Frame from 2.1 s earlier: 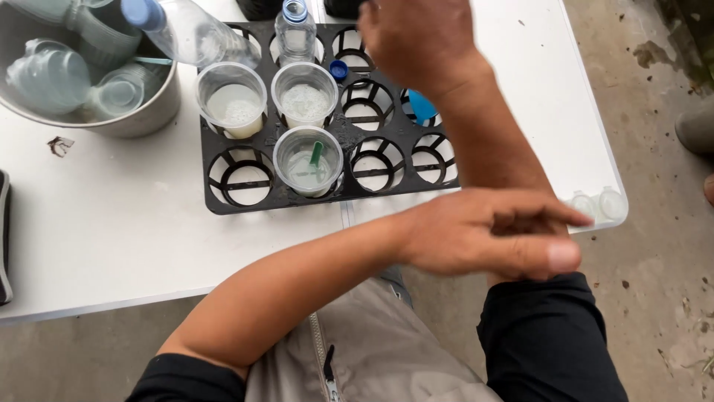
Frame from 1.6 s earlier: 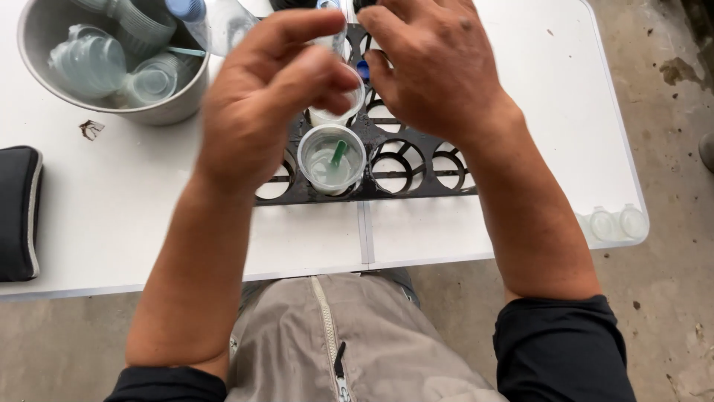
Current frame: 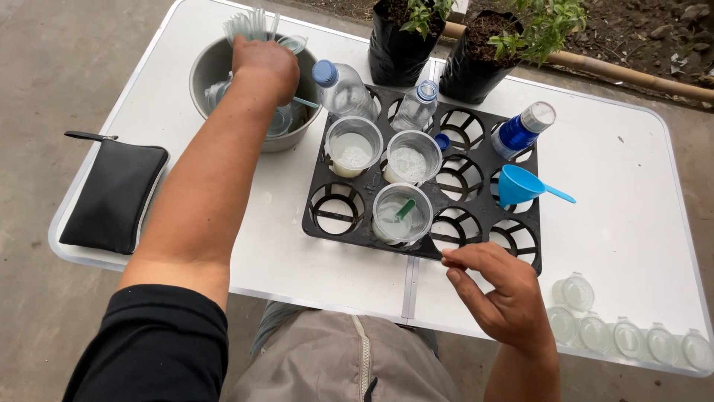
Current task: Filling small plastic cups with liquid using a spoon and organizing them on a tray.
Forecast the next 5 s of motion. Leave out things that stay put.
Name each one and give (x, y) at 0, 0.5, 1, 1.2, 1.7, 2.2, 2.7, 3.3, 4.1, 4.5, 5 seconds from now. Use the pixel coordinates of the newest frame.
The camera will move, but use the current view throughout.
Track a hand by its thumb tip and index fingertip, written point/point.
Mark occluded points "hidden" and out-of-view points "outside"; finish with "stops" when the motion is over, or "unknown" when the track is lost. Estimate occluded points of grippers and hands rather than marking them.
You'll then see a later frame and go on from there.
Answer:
stack of clear lidded cups: (259, 36) (251, 31) (257, 20) (255, 45) (365, 181) (371, 192) (368, 208) (364, 210) (342, 205) (380, 219) (393, 225)
small bunch of clear lidded cups: hidden hidden hidden hidden hidden hidden hidden hidden (487, 213) (451, 237) (435, 243)
left hand: (278, 81)/(281, 75) (275, 75)/(277, 67) (237, 44)/(248, 41) (252, 88)/(274, 79) (343, 216)/(364, 212) (363, 238)/(354, 187) (372, 250)/(366, 211) (375, 253)/(366, 210) (356, 249)/(347, 203) (388, 269)/(381, 219) (397, 270)/(388, 224)
right hand: (449, 271)/(445, 255) (452, 278)/(447, 259) (444, 280)/(438, 264) (429, 262)/(425, 235) (366, 226)/(389, 167) (368, 249)/(377, 198) (368, 260)/(374, 210) (373, 259)/(377, 210) (466, 249)/(487, 194) (430, 275)/(450, 211) (408, 279)/(424, 215)

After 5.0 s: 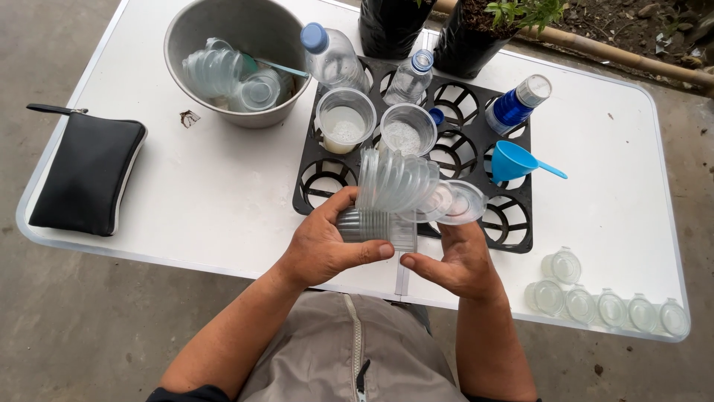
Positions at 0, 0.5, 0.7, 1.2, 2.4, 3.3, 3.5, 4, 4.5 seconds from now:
small bunch of clear lidded cups: (433, 220) (439, 221) (440, 223) (449, 222) (460, 200) stops
right hand: (400, 259)/(417, 193) (397, 265)/(413, 200) (395, 266)/(412, 200) (410, 258)/(424, 198) (462, 230)/(478, 208) (386, 261)/(391, 207) (386, 262)/(393, 204) (384, 261)/(392, 204) (383, 267)/(392, 210)

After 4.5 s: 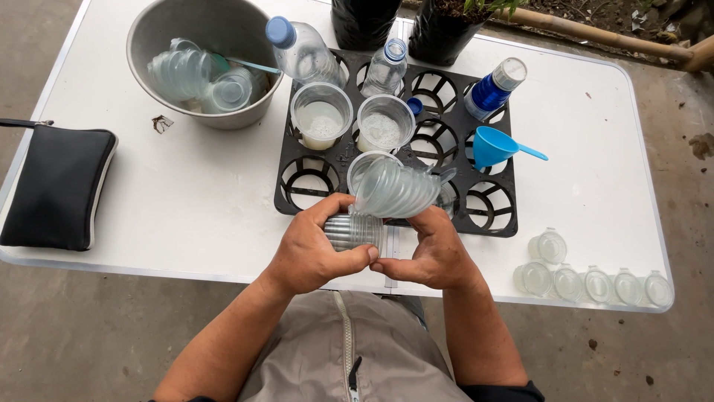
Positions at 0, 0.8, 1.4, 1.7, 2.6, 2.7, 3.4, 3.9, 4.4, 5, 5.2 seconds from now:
stack of clear lidded cups: (374, 208) (370, 209) (359, 204) (360, 204) (383, 208) (383, 208) (359, 201) (359, 201) (361, 199) (375, 206) (377, 209)
small bunch of clear lidded cups: hidden hidden (511, 184) (489, 196) stops
small bunch of clear lidded cups: hidden hidden hidden hidden hidden hidden (428, 211) (501, 205) stops
left hand: (374, 251)/(366, 214) (373, 253)/(365, 217) (362, 245)/(353, 207) (363, 243)/(355, 206) (383, 256)/(374, 212) (384, 255)/(376, 212) (367, 244)/(357, 204) (364, 244)/(354, 204) (360, 223)/(356, 196) (374, 246)/(365, 204) (374, 251)/(371, 212)
right hand: (370, 264)/(375, 207) (372, 267)/(382, 218) (490, 205)/(520, 182) (477, 213)/(502, 191) (374, 261)/(386, 222) (371, 261)/(383, 221) (406, 252)/(423, 195) (486, 223)/(515, 202) (501, 219)/(508, 227) (372, 263)/(384, 210) (372, 261)/(386, 215)

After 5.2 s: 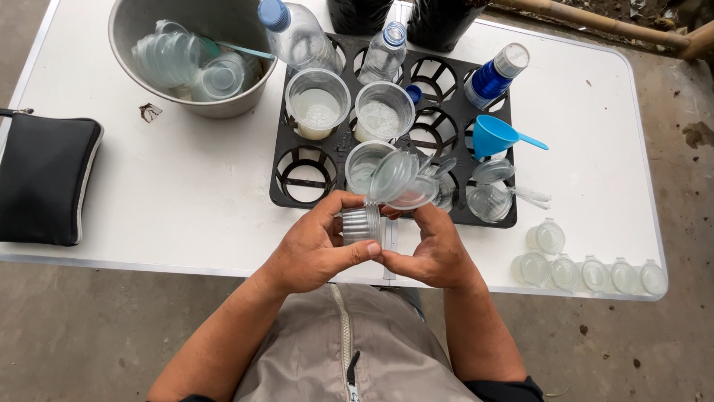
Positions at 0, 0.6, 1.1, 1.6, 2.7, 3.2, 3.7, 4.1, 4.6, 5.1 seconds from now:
stack of clear lidded cups: (377, 202) (381, 209) (382, 209) (362, 212) (364, 216) (374, 218) (375, 219) (376, 221) (363, 225) (328, 231)
small bunch of clear lidded cups: hidden hidden hidden (401, 215) (447, 174) stops
small clear lidded cup: hidden hidden hidden hidden hidden hidden hidden hidden (415, 208) (442, 249)
left hand: (374, 246)/(370, 206) (377, 255)/(374, 214) (378, 253)/(375, 213) (369, 252)/(365, 209) (371, 260)/(367, 203) (376, 262)/(375, 211) (377, 261)/(374, 210) (377, 263)/(374, 206) (367, 258)/(365, 200) (337, 261)/(333, 214)
right hand: (372, 256)/(385, 209) (374, 265)/(385, 210) (375, 262)/(388, 209) (385, 264)/(398, 202) (436, 229)/(443, 221) (380, 263)/(377, 257) (386, 261)/(384, 265) (384, 259)/(385, 262) (421, 239)/(425, 240) (453, 271)/(455, 268)

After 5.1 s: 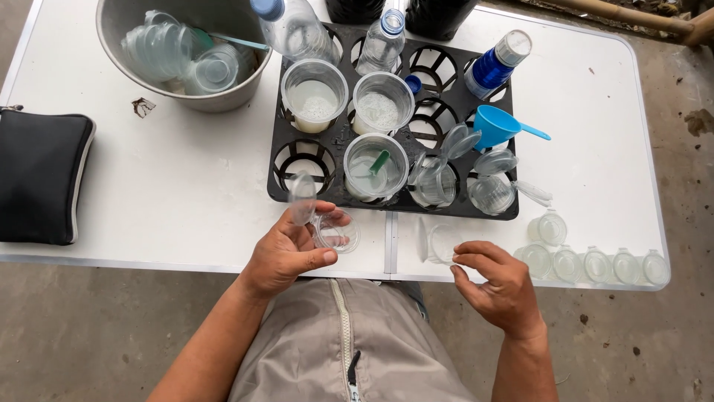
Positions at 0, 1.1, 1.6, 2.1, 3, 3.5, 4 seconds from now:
stack of clear lidded cups: (326, 226) (351, 232) stops
small clear lidded cup: (442, 242) (419, 237) stops
green plastic spoon: (378, 164) (378, 164) (372, 167) (369, 169) (379, 170) (384, 165) (397, 164)
left hand: (336, 256)/(331, 209) (353, 253)/(341, 209) stops
right hand: (454, 264)/(455, 262) (432, 201)/(432, 199) (385, 156)/(385, 168) (386, 152)/(388, 164) (402, 149)/(397, 154) (422, 146)/(415, 149) (445, 148)/(433, 147)

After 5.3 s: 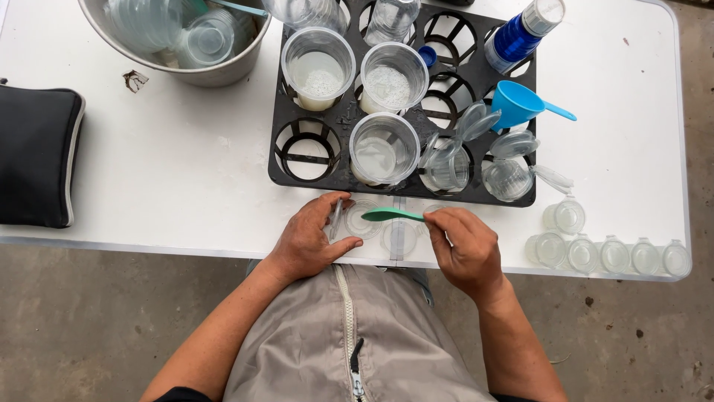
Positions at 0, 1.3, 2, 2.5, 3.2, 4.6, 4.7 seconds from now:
green plastic spoon: (394, 214) (396, 222) (394, 223) (395, 224) (429, 205) (394, 148) (396, 147)
right hand: (428, 218)/(424, 217) (432, 241)/(434, 241) (428, 241)/(429, 243) (429, 241)/(431, 244) (476, 223)/(473, 220) (443, 127)/(432, 129) (449, 127)/(438, 127)

